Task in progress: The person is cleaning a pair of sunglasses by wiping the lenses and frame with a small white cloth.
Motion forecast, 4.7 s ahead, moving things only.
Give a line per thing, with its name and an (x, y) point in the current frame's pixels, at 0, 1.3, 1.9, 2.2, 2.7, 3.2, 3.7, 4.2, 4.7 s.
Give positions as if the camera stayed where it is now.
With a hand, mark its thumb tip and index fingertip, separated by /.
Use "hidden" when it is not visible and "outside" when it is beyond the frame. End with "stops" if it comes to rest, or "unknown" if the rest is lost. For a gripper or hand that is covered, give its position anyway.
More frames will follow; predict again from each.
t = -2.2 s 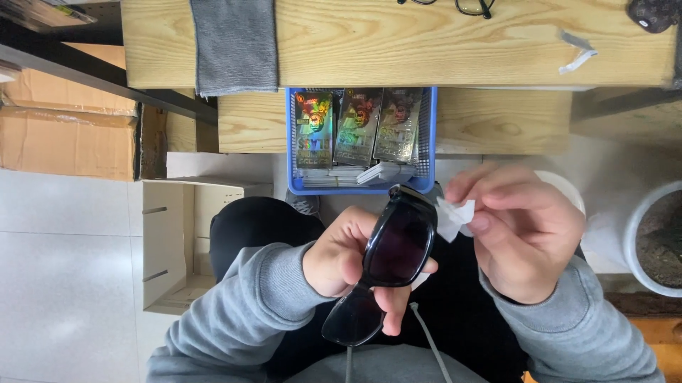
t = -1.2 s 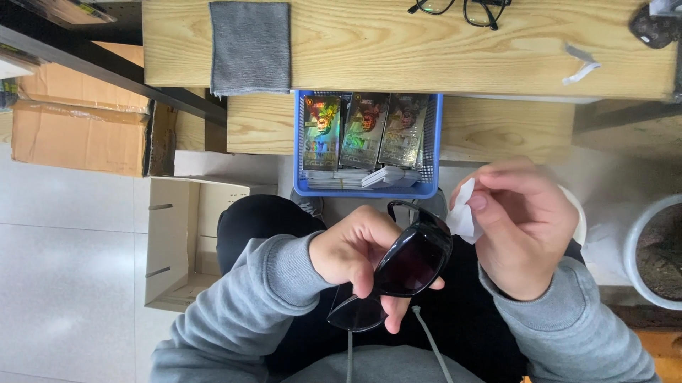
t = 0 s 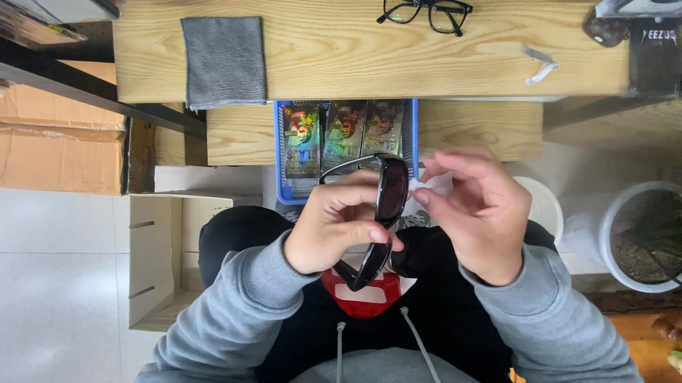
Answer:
black sunglasses: (385, 217) (386, 232) (389, 230) (388, 236) (382, 233) (377, 246) (375, 243) (388, 243) (381, 227)
small white cloth: (433, 187) (400, 258) (398, 263) (405, 254) (400, 256) (410, 239) (406, 236) (405, 226) (391, 238)
left hand: (386, 235)/(401, 206) (372, 277)/(401, 243) (367, 288)/(413, 249) (369, 287)/(391, 260) (362, 278)/(407, 231) (357, 291)/(393, 249) (384, 306)/(390, 248) (397, 309)/(399, 261) (388, 278)/(403, 240)
right hand: (417, 195)/(438, 159) (414, 278)/(394, 267) (416, 339)/(383, 284) (445, 319)/(404, 264) (399, 313)/(407, 282) (404, 330)/(396, 264) (404, 326)/(396, 265) (432, 336)/(403, 246) (440, 343)/(390, 278)

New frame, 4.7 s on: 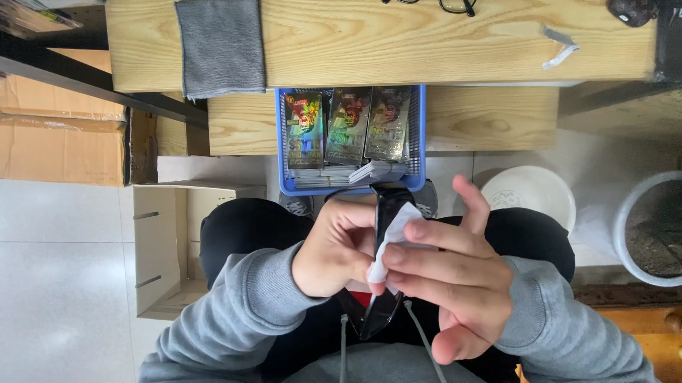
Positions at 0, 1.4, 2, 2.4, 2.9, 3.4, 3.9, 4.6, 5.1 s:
black sunglasses: (384, 226) (383, 276) (392, 257) (395, 258) (399, 260) (401, 249) (391, 246) (382, 223) (379, 188)
small white cloth: (394, 238) (510, 190) (495, 223) (471, 253) (483, 238) (482, 212) (481, 202) (468, 203) (384, 225)
left hand: (390, 281)/(407, 239) (348, 281)/(420, 291) (362, 260)/(429, 261) (365, 262)/(430, 268) (370, 265)/(440, 267) (382, 262)/(434, 248) (369, 257)/(422, 248) (360, 225)/(414, 221) (364, 185)/(403, 168)
right hand: (445, 353)/(393, 280) (524, 205)/(537, 194) (508, 239)/(530, 232) (479, 268)/(495, 264) (491, 251)/(508, 253) (495, 219)/(511, 224) (491, 207)/(507, 212) (478, 212)/(496, 215) (396, 253)/(394, 253)

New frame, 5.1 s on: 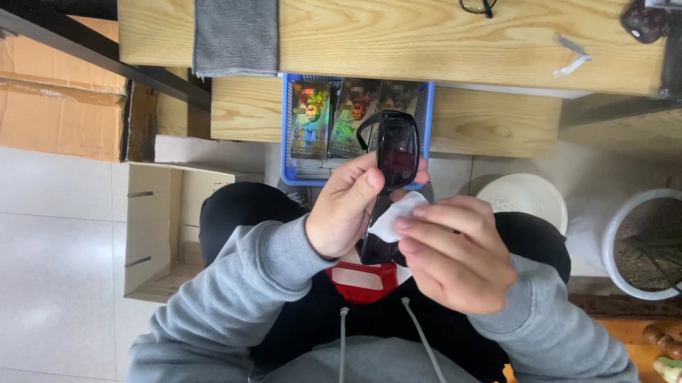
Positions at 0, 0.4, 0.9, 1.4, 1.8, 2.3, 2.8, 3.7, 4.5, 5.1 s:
black sunglasses: (392, 179) (382, 181) (382, 177) (378, 168) (399, 167) (396, 176) (395, 178) (389, 183) (389, 176) (385, 178)
small white cloth: (396, 216) (395, 242) (397, 224) (384, 210) (413, 213) (408, 223) (399, 222) (403, 240) (403, 223) (400, 227)
left hand: (379, 174)/(416, 161) (366, 172)/(408, 161) (370, 165)/(406, 150) (354, 154)/(384, 193) (384, 187)/(415, 177) (384, 194)/(379, 210) (383, 195)/(367, 219) (379, 195)/(386, 204) (380, 195)/(396, 195) (375, 194)/(387, 188)
right hand: (406, 244)/(405, 243) (382, 281)/(379, 237) (399, 266)/(394, 239) (361, 253)/(368, 215) (391, 257)/(401, 219) (392, 275)/(391, 228) (390, 273)/(387, 225) (401, 256)/(386, 253) (392, 272)/(392, 220) (383, 268)/(395, 223)

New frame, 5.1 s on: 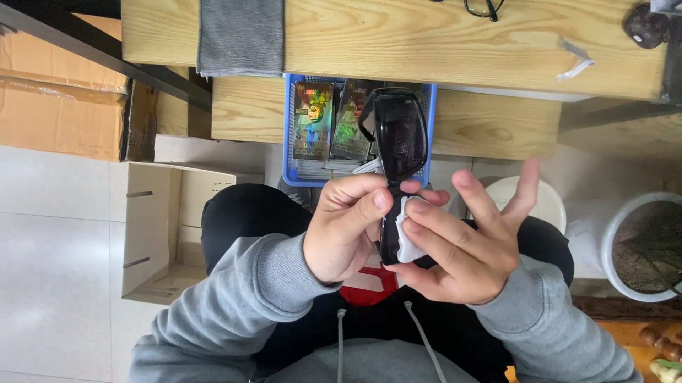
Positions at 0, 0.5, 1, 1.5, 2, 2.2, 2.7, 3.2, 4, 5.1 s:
black sunglasses: (395, 181) (394, 179) (393, 179) (396, 178) (400, 177) (391, 177) (371, 203) (369, 239) (371, 273) (373, 168)
small white cloth: (409, 230) (419, 245) (411, 226) (492, 199) (435, 203) (428, 190) (415, 212) (407, 220) (403, 234) (412, 224)
left hand: (385, 196)/(398, 191) (386, 188)/(409, 194) (388, 198)/(395, 194) (383, 192)/(391, 199) (393, 189)/(400, 194) (396, 200)/(403, 189) (402, 242)/(399, 201) (399, 264)/(396, 198) (404, 275)/(397, 243) (365, 189)/(385, 180)
right hand: (392, 270)/(404, 226) (419, 256)/(413, 247) (404, 260)/(399, 234) (508, 202)/(512, 185) (438, 221)/(427, 206) (422, 244)/(415, 191) (451, 268)/(410, 202) (416, 247)/(404, 211) (418, 270)/(404, 219) (400, 252)/(412, 228)

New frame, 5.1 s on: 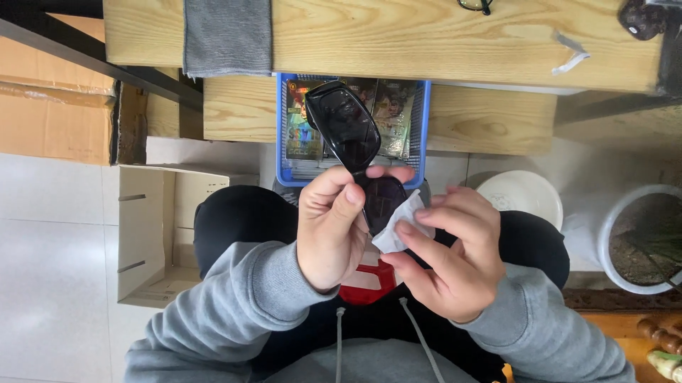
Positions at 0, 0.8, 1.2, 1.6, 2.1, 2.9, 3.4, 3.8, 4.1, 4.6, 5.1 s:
black sunglasses: (361, 170) (398, 186) (402, 190) (400, 190) (396, 189) (394, 191) (396, 190) (407, 189) (401, 194) (413, 207) (423, 207)
small white cloth: (403, 226) (416, 231) (418, 230) (424, 221) (405, 267) (476, 205) (482, 244) (404, 257) (408, 279) (391, 295) (394, 288)
left hand: (353, 192)/(374, 181) (388, 200)/(387, 215) (395, 208)/(395, 220) (393, 206)/(398, 219) (380, 198)/(395, 199) (372, 199)/(399, 214) (378, 197)/(399, 214) (396, 202)/(410, 211) (390, 206)/(406, 212) (398, 224)/(415, 232) (408, 213)/(421, 235)
right hand: (391, 255)/(403, 230) (409, 258)/(393, 233) (422, 252)/(402, 226) (424, 248)/(401, 221) (430, 284)/(393, 271) (509, 199)/(469, 231) (467, 227)/(473, 225) (405, 259)/(394, 249) (414, 279)/(401, 269) (399, 265)/(384, 281) (379, 265)/(398, 281)

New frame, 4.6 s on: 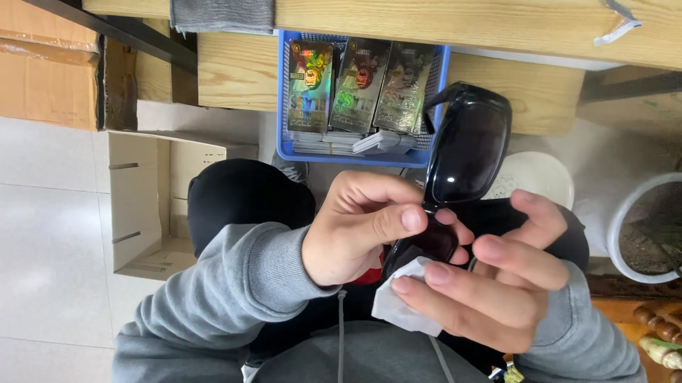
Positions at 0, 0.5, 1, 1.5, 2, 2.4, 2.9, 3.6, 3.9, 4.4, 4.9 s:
black sunglasses: (439, 200) (450, 200) (448, 205) (447, 208) (439, 198) (404, 147) (388, 142) (484, 143) (491, 166) (496, 159) (452, 206)
small white cloth: (407, 298) (411, 291) (430, 276) (408, 302) (547, 209) (455, 197) (430, 198) (438, 184) (430, 191) (440, 187) (483, 163)
left hand: (421, 220)/(439, 228) (431, 206)/(444, 231) (429, 204)/(443, 232) (433, 209)/(441, 243) (415, 208)/(418, 224) (436, 205)/(406, 175) (413, 176)/(394, 160) (436, 220)/(444, 226) (437, 220)/(434, 229) (438, 224)/(445, 233) (442, 229)/(428, 236)
right hand: (417, 265)/(399, 282) (394, 263)/(416, 284) (451, 255)/(420, 257) (425, 230)/(404, 297) (568, 206)/(563, 185) (453, 187)/(441, 182) (438, 185)/(439, 178) (477, 233)/(439, 202) (454, 256)/(417, 217) (462, 236)/(430, 207) (495, 205)/(473, 181)

